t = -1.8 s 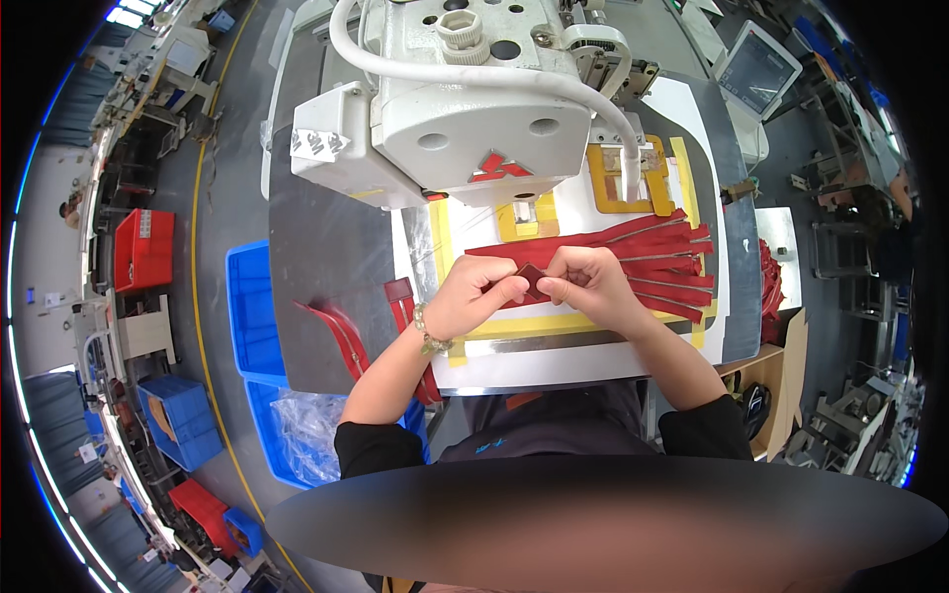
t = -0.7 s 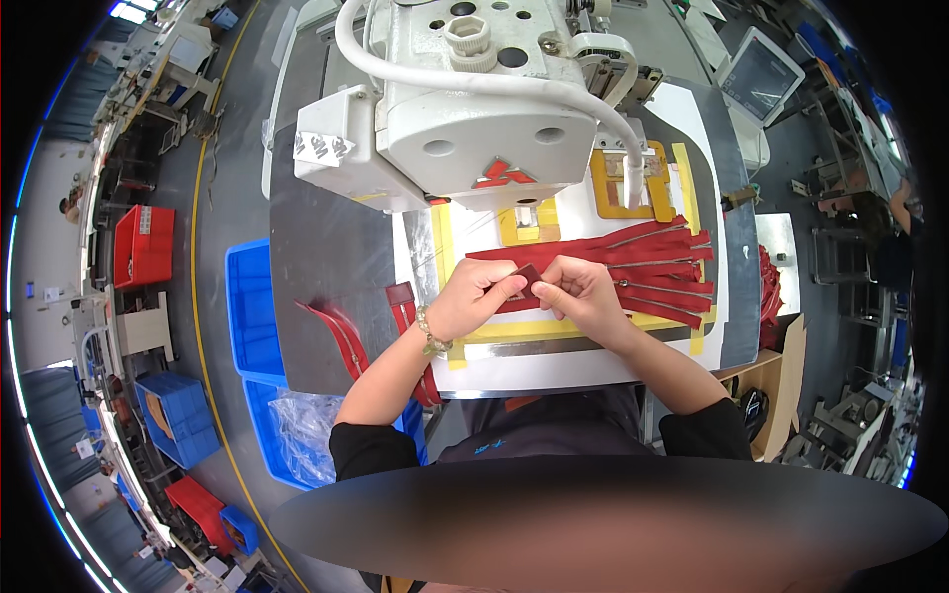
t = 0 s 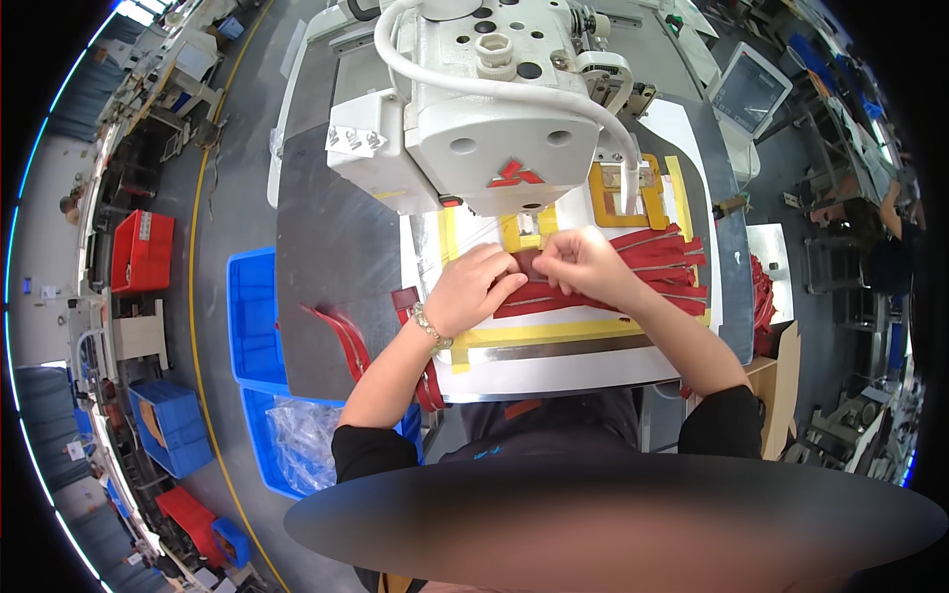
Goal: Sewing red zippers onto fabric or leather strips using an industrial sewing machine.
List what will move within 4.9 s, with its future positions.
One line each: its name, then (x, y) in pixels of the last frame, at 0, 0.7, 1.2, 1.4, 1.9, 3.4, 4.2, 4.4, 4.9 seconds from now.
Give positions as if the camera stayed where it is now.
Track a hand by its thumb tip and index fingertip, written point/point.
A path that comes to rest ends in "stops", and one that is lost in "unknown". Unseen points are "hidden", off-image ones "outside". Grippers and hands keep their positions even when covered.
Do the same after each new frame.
small dark red leather tab: (529, 262) (531, 226) stops
red zipper: hidden hidden hidden hidden hidden (605, 247) (598, 216) (589, 217) (585, 217)
left hand: (520, 282)/(509, 280) (530, 277)/(523, 229) (526, 277)/(523, 228) (517, 273)/(520, 233) (502, 269)/(505, 243) (555, 281)/(548, 274) (563, 296)/(558, 261) (560, 296)/(552, 256) (562, 292)/(549, 241)
right hand: (536, 265)/(546, 274) (531, 217)/(543, 227) (554, 225)/(562, 223) (569, 244)/(549, 228) (575, 249)/(547, 234) (631, 293)/(627, 267) (641, 205)/(651, 218) (634, 202)/(648, 215) (632, 206)/(648, 204)

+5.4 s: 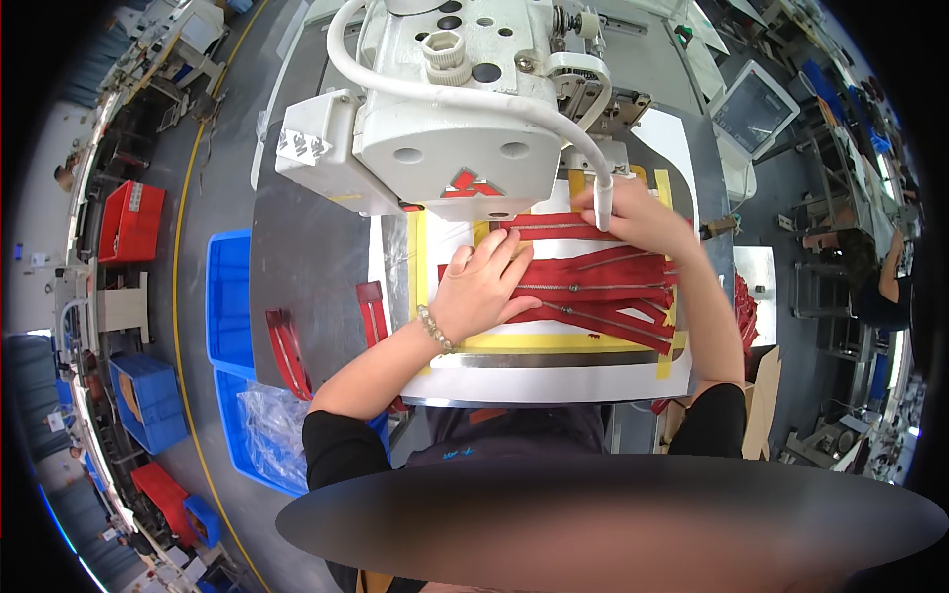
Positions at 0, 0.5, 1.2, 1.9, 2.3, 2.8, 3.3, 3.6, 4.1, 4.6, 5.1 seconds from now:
red zipper: (560, 225) (614, 223) hidden hidden hidden hidden hidden hidden hidden hidden (639, 221)
left hand: (533, 300)/(529, 253) (532, 321)/(535, 306) (534, 313)/(528, 280) (532, 318)/(528, 290) (532, 316)/(532, 284) (525, 316)/(525, 285) (527, 322)/(528, 293) (519, 324)/(523, 288) (523, 324)/(526, 288) (515, 309)/(532, 277) (521, 313)/(525, 286)
right hand: (589, 217)/(581, 202) (566, 235)/(550, 224) (586, 257)/(561, 239) (587, 266)/(567, 245) (588, 264)/(561, 239) (587, 261)/(561, 238) (589, 270)/(565, 243) (578, 265)/(561, 245) (580, 262)/(562, 237) (582, 264)/(565, 249) (564, 265)/(547, 242)

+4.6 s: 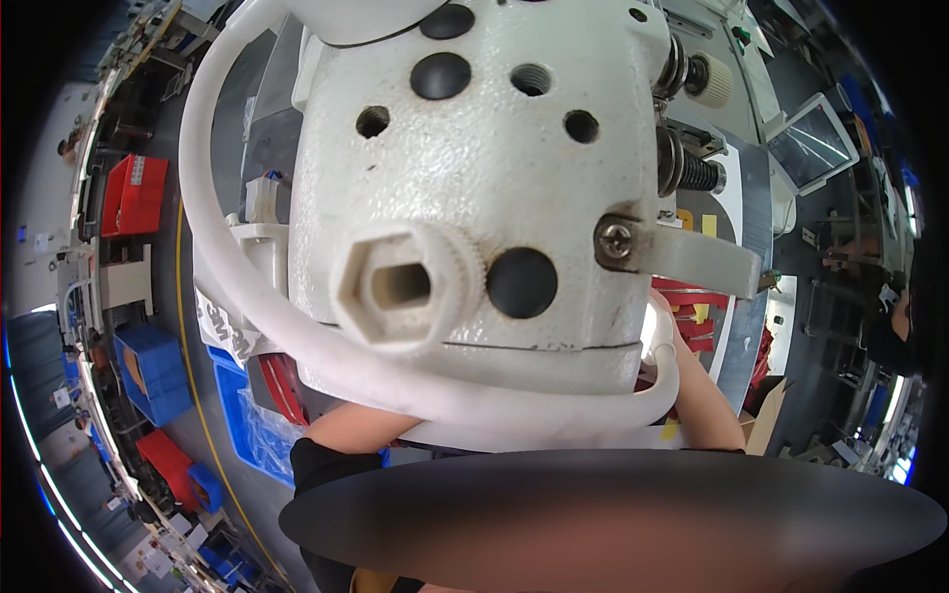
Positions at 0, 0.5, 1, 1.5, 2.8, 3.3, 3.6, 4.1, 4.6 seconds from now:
red zipper: hidden (674, 289) hidden hidden (635, 290) stops
left hand: (522, 359)/(543, 326) (527, 361)/(534, 334) (512, 340)/(512, 321) (489, 310)/(496, 290) (495, 308)/(510, 290) (480, 306)/(489, 277) (500, 313)/(502, 272) (511, 299)/(510, 262) (495, 312)/(495, 268)
right hand: (601, 316)/(583, 294) (581, 327)/(565, 302) (556, 318)/(547, 301) (556, 317)/(549, 299) (542, 315)/(532, 288) (534, 306)/(529, 279) stops

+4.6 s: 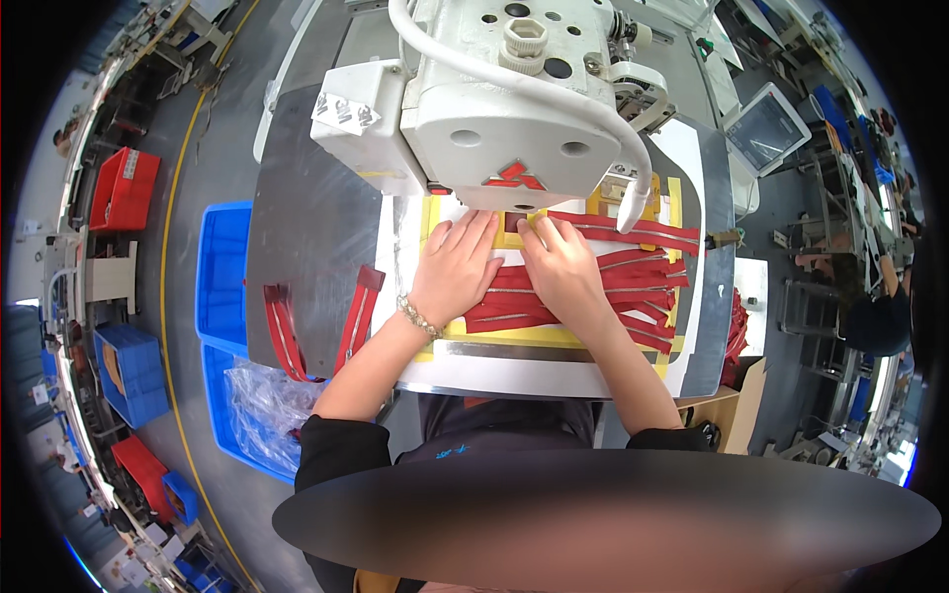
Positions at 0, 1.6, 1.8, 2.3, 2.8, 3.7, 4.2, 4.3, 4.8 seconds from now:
red zipper: (612, 230) (612, 230) (612, 230) (612, 230) (612, 230) (612, 230) (612, 230) (612, 230) (633, 231)
left hand: (496, 260)/(499, 216) (491, 248)/(503, 218) (491, 247)/(503, 216) (488, 246)/(502, 214) (479, 232)/(473, 202) (472, 228)/(469, 203) (483, 257)/(476, 207) (484, 259)/(474, 207) (488, 255)/(477, 218)

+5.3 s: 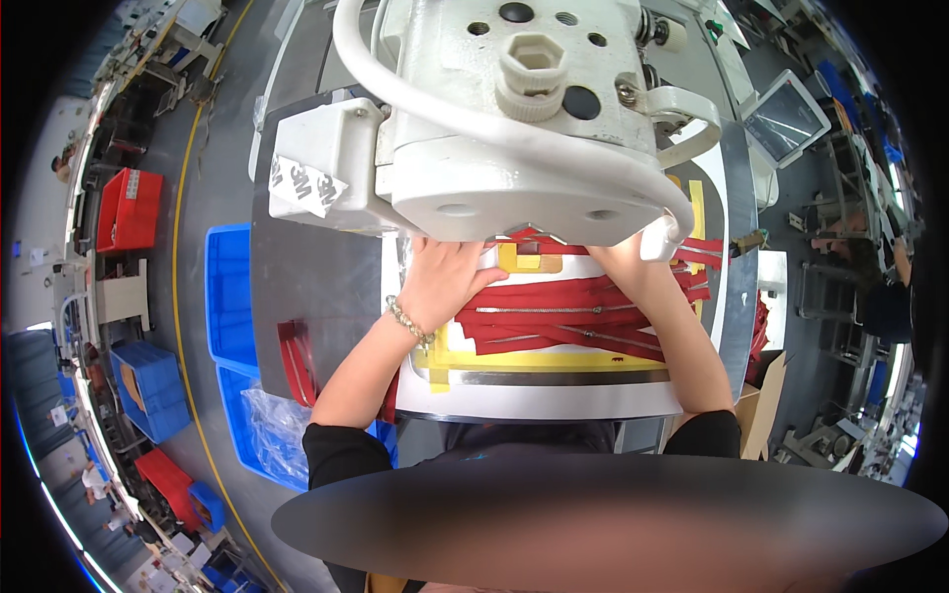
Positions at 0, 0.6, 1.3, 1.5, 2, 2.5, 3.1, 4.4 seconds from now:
small dark red leather tab: (528, 248) (528, 248) (528, 248) (530, 244) (566, 269) (588, 284) (497, 346) (497, 309)
red zipper: (667, 248) (608, 248) (594, 256) (611, 255) (648, 272) (620, 326) (462, 462) (478, 381)
left hand: (501, 278)/(485, 241) (494, 266)/(482, 261) (486, 251)/(481, 249) (488, 251)/(481, 248) (501, 264)/(490, 260) (494, 259)/(486, 256) (476, 296)/(480, 329) (484, 300)/(456, 315)
right hand: (578, 221)/(588, 192) (583, 237)/(577, 219) (575, 244)/(582, 218) (552, 239)/(555, 221) (570, 277)/(584, 274) (600, 295)/(620, 309) (505, 432)/(469, 417) (506, 345)/(519, 351)

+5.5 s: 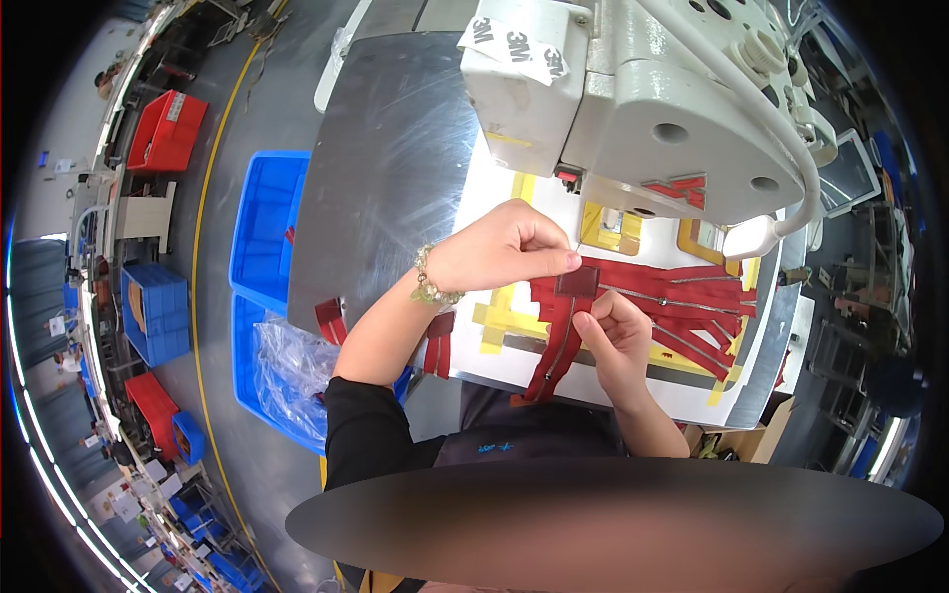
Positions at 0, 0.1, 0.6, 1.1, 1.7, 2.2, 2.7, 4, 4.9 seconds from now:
small dark red leather tab: (578, 280) (578, 280) (576, 272) (515, 269) (526, 282) (540, 295) (546, 302) (555, 316) (559, 318)
red zipper: (559, 345) (559, 346) (552, 337) (480, 324) (484, 331) (500, 339) (519, 355) (527, 367) (536, 365)
stack of dark red leather tabs: hidden hidden hidden hidden hidden (468, 391) (462, 396) (474, 414) (481, 411)
left hand: (571, 259)/(547, 278) (576, 272)/(551, 281) (575, 270)/(551, 273) (414, 291)/(407, 272) (447, 362)/(424, 328) (473, 413)/(484, 393) (490, 409)/(487, 386) (497, 416)/(489, 414) (505, 420)/(500, 410)
right hand: (576, 314)/(590, 329) (577, 313)/(591, 329) (572, 310)/(572, 314) (495, 320)/(494, 275) (498, 324)/(491, 285) (516, 337)/(504, 306) (530, 359)/(509, 319) (551, 344)/(547, 314) (555, 341)/(545, 312)

